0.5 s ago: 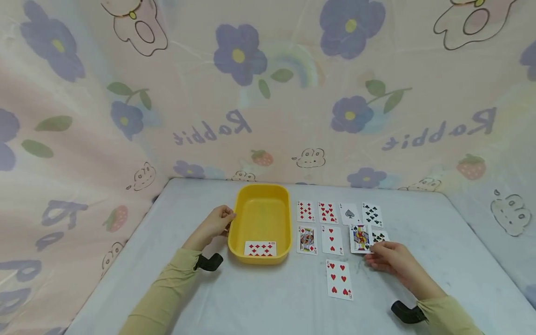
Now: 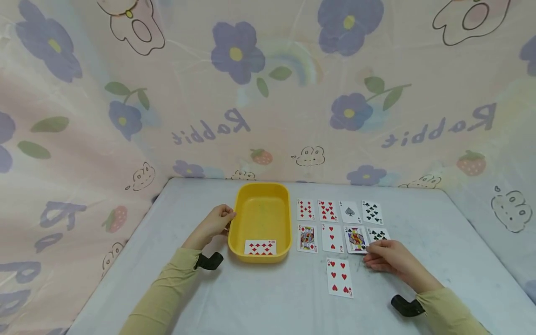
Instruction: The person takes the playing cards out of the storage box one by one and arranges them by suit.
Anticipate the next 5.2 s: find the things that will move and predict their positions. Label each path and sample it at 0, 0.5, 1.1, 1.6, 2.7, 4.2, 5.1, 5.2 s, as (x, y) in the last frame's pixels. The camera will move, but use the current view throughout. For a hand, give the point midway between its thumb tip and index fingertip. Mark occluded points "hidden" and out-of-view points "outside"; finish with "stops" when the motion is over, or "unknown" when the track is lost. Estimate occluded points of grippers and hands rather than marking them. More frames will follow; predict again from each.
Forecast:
ten of diamonds playing card: (260, 248) (260, 248) (260, 248) (260, 248) (260, 248) (268, 245) (279, 205) (287, 201)
right hand: (370, 251) (371, 246) (364, 249) (340, 227) (257, 240) (257, 240) (286, 192) (296, 188)

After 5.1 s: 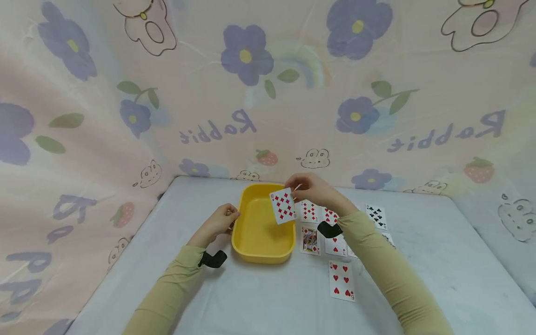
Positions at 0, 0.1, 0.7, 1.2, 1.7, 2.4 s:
ten of diamonds playing card: (283, 206) (291, 202) (317, 243) (316, 274) stops
right hand: (291, 193) (300, 189) (329, 232) (327, 260) (325, 263) (328, 259)

